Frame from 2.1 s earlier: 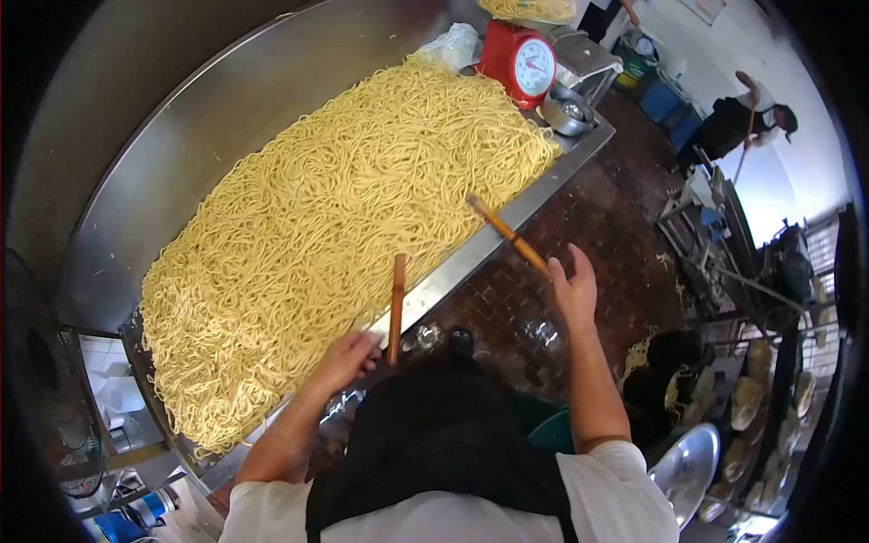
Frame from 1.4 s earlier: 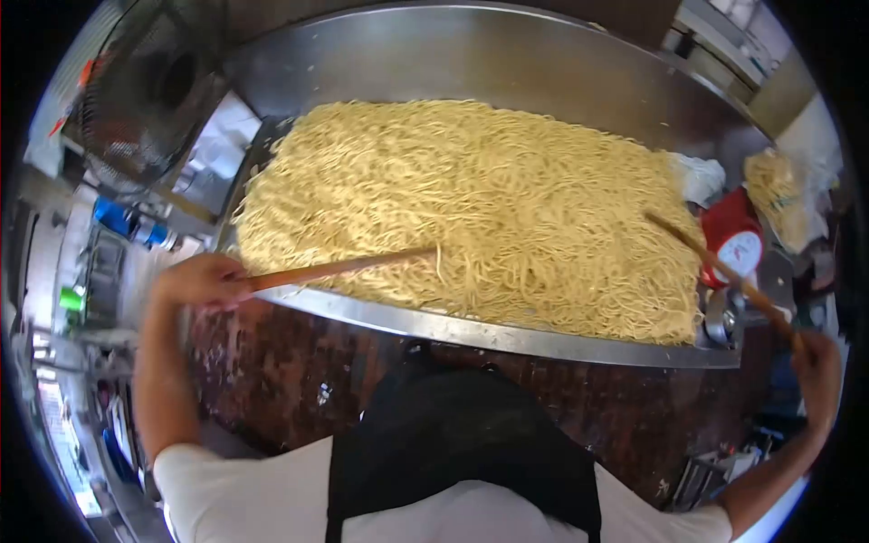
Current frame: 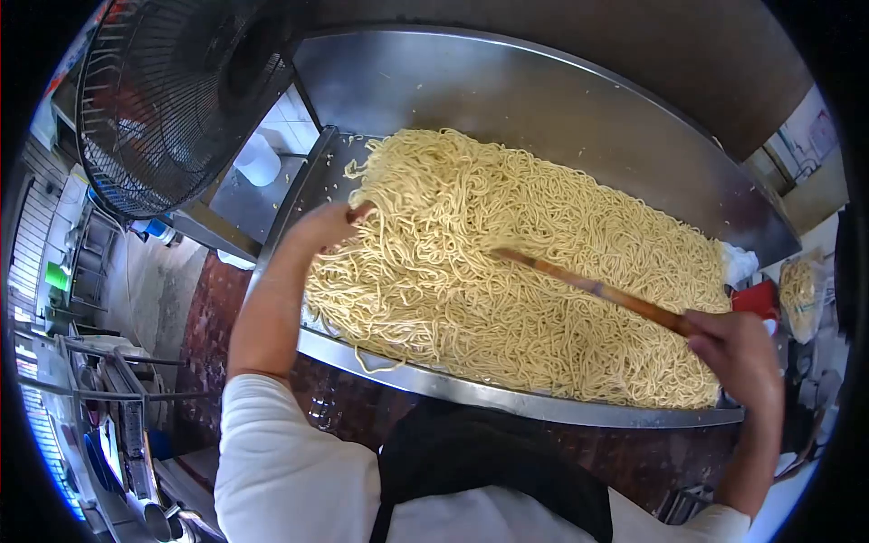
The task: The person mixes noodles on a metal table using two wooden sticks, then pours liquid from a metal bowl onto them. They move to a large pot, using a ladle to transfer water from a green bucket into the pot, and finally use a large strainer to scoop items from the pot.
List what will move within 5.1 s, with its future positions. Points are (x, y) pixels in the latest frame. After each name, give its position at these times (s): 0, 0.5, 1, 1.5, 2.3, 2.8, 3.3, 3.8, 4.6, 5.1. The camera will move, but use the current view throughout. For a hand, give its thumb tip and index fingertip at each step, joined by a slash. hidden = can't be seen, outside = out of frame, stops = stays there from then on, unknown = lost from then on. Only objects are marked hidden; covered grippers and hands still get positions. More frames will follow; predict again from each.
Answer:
reddish-brown wooden stick: (357, 212) (326, 270) (377, 231) (408, 290) (308, 336) (353, 369) stops
orange wooden stick with dark bands: (604, 292) (532, 257) (615, 246) (532, 222) (588, 321) (519, 346) stops
left hand: (355, 232)/(349, 224) (321, 306)/(310, 291) (356, 255)/(344, 249) (382, 311)/(372, 308) (262, 379)/(257, 383) (339, 297)/(336, 295) (326, 175)/(327, 167) (312, 189)/(314, 181) (318, 202)/(316, 196) (309, 234)/(305, 231)
right hand: (694, 345)/(689, 320) (573, 282)/(570, 268) (724, 312)/(727, 280) (566, 249)/(561, 236) (650, 359)/(643, 351) (556, 374)/(563, 362) (562, 442)/(574, 431) (571, 415)/(579, 402) (559, 429)/(567, 417) (559, 423)/(567, 411)

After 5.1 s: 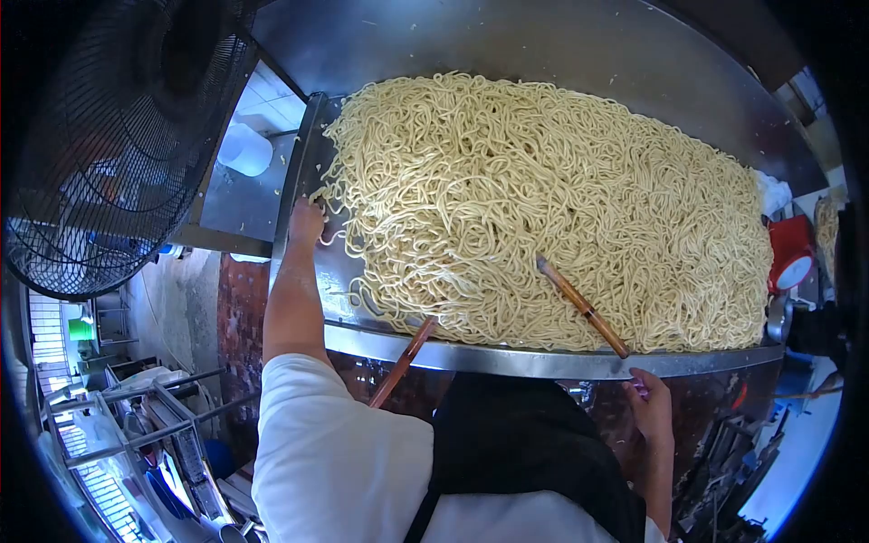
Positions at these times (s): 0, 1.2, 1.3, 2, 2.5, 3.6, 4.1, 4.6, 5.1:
reddish-brown wooden stick: (402, 364) (402, 364) (402, 364) (402, 364) (402, 364) (402, 364) (404, 369) (407, 374) (360, 298)
orange wooden stick with dark bands: (582, 305) (582, 305) (582, 305) (582, 305) (582, 305) (582, 305) (582, 305) (571, 300) (693, 338)
small clump of noodle scraps: hidden hidden hidden hidden (368, 244) (660, 476) hidden hidden hidden
left hand: (320, 216)/(315, 214) (340, 228)/(333, 230) (332, 230)/(327, 232) (342, 231)/(337, 232) (376, 255)/(370, 250) (612, 445)/(620, 421) (510, 363)/(484, 333) (410, 363)/(413, 375) (327, 342)/(317, 326)
right hand: (628, 387)/(634, 372) (614, 394)/(620, 381) (615, 395)/(621, 380) (616, 405)/(622, 391) (609, 391)/(610, 377) (670, 475)/(669, 470) (701, 480)/(696, 474) (595, 330)/(591, 323) (780, 378)/(778, 355)

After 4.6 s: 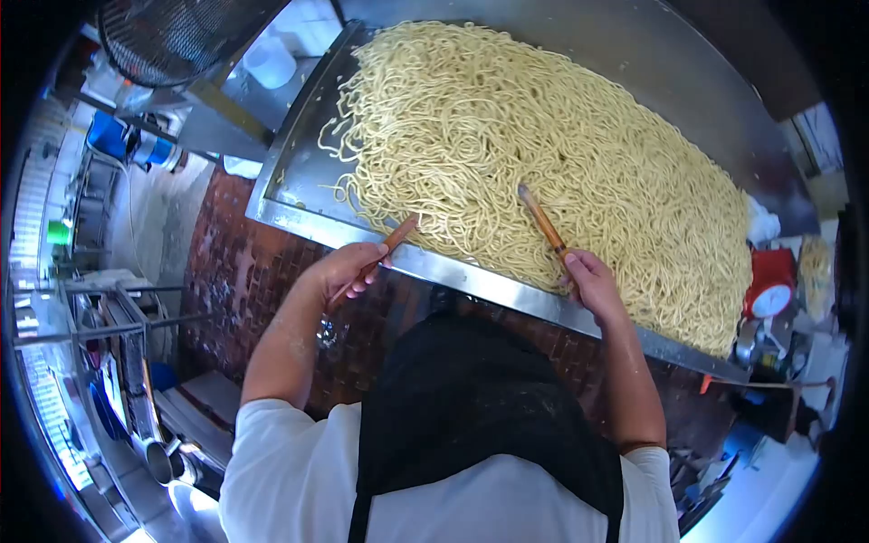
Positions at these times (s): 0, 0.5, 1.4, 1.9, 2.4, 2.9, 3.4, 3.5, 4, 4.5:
reddish-brown wooden stick: (373, 263) (354, 155) (253, 108) (378, 108) (496, 129) (483, 57) (447, 102) (531, 91) (414, 196) (410, 139)
orange wooden stick with dark bands: (550, 235) (670, 278) (456, 136) (721, 274) (690, 188) (583, 131) (692, 284) (662, 218) (689, 290) (698, 280)
large pile of yellow noodles: (543, 170) (588, 147) (537, 107) (610, 155) (594, 147) (577, 158) (621, 153) (612, 164) (603, 147) (677, 178)
left hand: (380, 247)/(380, 265) (312, 179)/(305, 170) (168, 199)/(170, 188) (580, 103)/(568, 101) (474, 142)/(457, 135) (465, 66)/(451, 64) (401, 105)/(387, 101) (512, 93)/(495, 91) (339, 210)/(331, 205) (294, 203)/(306, 173)
right hand: (570, 258)/(566, 257) (762, 328)/(759, 306) (510, 142)/(511, 140) (776, 341)/(771, 336) (726, 218)/(725, 213) (630, 170)/(631, 165) (741, 337)/(742, 322) (692, 253)/(696, 239) (744, 342)/(740, 340) (753, 333)/(752, 308)

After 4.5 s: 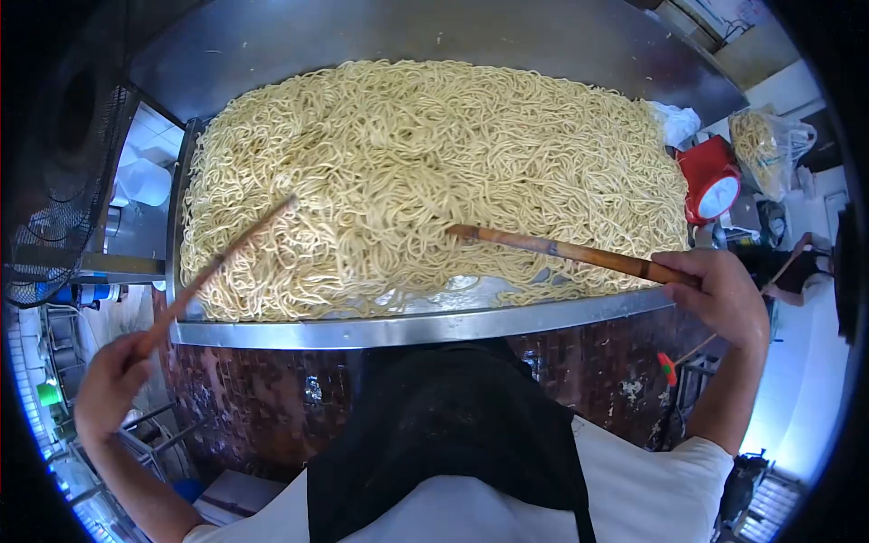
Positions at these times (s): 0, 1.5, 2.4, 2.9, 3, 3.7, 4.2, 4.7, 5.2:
reddish-brown wooden stick: (210, 269) (440, 253) (531, 211) (609, 186) (606, 191) (654, 184) (654, 163) (692, 199) (626, 183)
orange wooden stick with dark bands: (577, 252) (654, 232) (716, 247) (687, 157) (691, 177) (739, 205) (761, 204) (732, 187) (747, 215)
large pile of yellow noodles: (434, 183) (529, 204) (693, 218) (645, 186) (663, 194) (656, 187) (732, 213) (643, 179) (701, 190)
left hand: (153, 371)/(153, 341) (426, 281)/(403, 277) (513, 262)/(473, 269) (613, 202)/(588, 201) (605, 221)/(579, 215) (646, 197)/(632, 189) (647, 211)/(623, 214) (681, 210)/(670, 202) (622, 225)/(593, 226)
right hand: (674, 294)/(664, 261) (689, 253)/(684, 244) (761, 284)/(757, 269) (700, 170)/(694, 161) (707, 202)/(700, 187) (770, 235)/(767, 226) (789, 245)/(787, 221) (754, 206)/(750, 202) (789, 260)/(784, 247)

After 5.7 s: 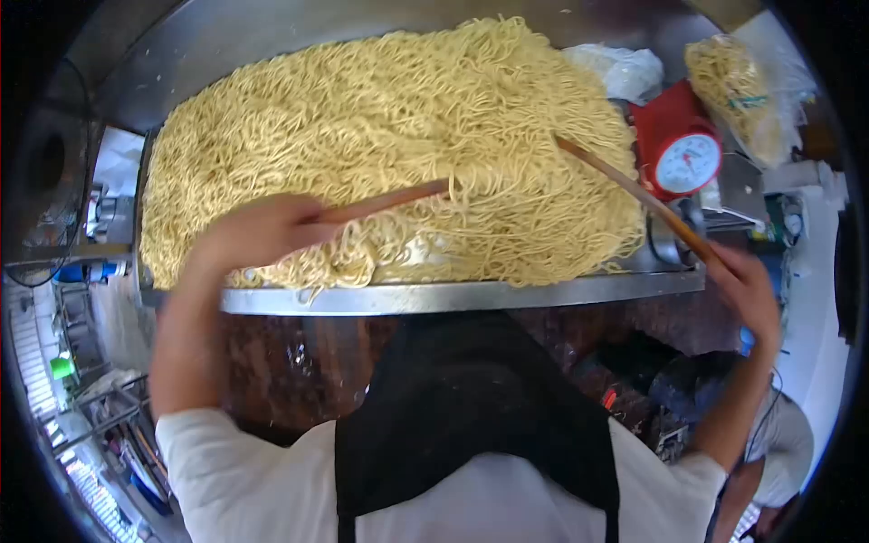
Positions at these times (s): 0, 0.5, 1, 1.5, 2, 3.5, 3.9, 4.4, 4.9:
reddish-brown wooden stick: (373, 205) (277, 170) (218, 291) (201, 272) (331, 217) (416, 281) stops
orange wooden stick with dark bands: (644, 198) (546, 147) (487, 213) (586, 238) (630, 257) (606, 274) stops
small metal bowl: (672, 233) hidden hidden hidden hidden (613, 191) (323, 226) (258, 228) (223, 201)
small metal ladle: hidden hidden hidden hidden hidden (636, 202) (347, 236) (261, 218) (276, 233)
large pile of yellow noodles: (401, 163) (348, 168) (281, 203) (255, 234) (444, 187) (375, 152) stops
left hand: (334, 234)/(317, 228) (399, 163)/(363, 169) (187, 336)/(182, 343) (142, 343)/(146, 347) (282, 246)/(263, 242) (405, 276)/(392, 247) (282, 258)/(269, 226) (220, 256)/(206, 235) (192, 244)/(158, 209)
right hand: (713, 269)/(706, 248) (571, 165)/(572, 144) (584, 232)/(584, 215) (722, 341)/(718, 309) (692, 332)/(690, 313) (653, 204)/(658, 221) (369, 210)/(391, 238) (290, 237)/(313, 235) (298, 231)/(306, 220)

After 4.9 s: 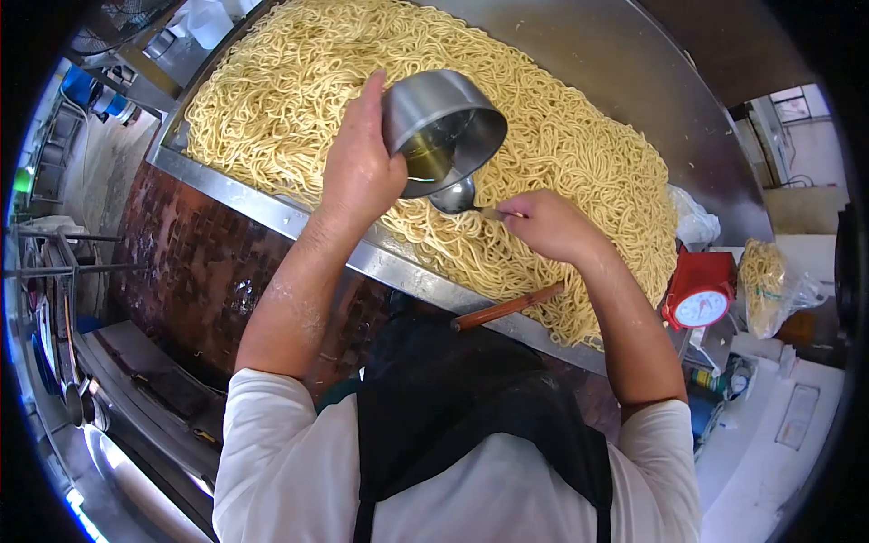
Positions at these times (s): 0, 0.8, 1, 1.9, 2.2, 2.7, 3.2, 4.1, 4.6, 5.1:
small metal bowl: (443, 133) (430, 83) (350, 51) (682, 217) (664, 292) (674, 339) (675, 330) hidden hidden hidden
small metal ladle: (470, 204) (466, 174) (470, 140) (668, 294) (683, 331) (671, 354) (673, 341) hidden hidden hidden
small clump of noodle scraps: (662, 334) (662, 334) (662, 334) (662, 334) (662, 334) (662, 334) (651, 355) (707, 335) (376, 430) (314, 510)
left hand: (383, 147)/(374, 73) (404, 92)/(407, 39) (318, 59)/(322, 5) (655, 201)/(695, 183) (670, 276)/(646, 245) (680, 323)/(667, 316) (678, 316)/(660, 301) (666, 356)/(664, 342) (375, 474)/(362, 430) (299, 522)/(296, 515)
right hand: (512, 223)/(506, 214) (505, 193)/(501, 191) (501, 175)/(499, 171) (667, 341)/(672, 328) (683, 365)/(684, 351) (696, 375)/(690, 372) (660, 356)/(660, 354) (713, 347)/(713, 339) (385, 465)/(367, 449) (280, 464)/(267, 458)

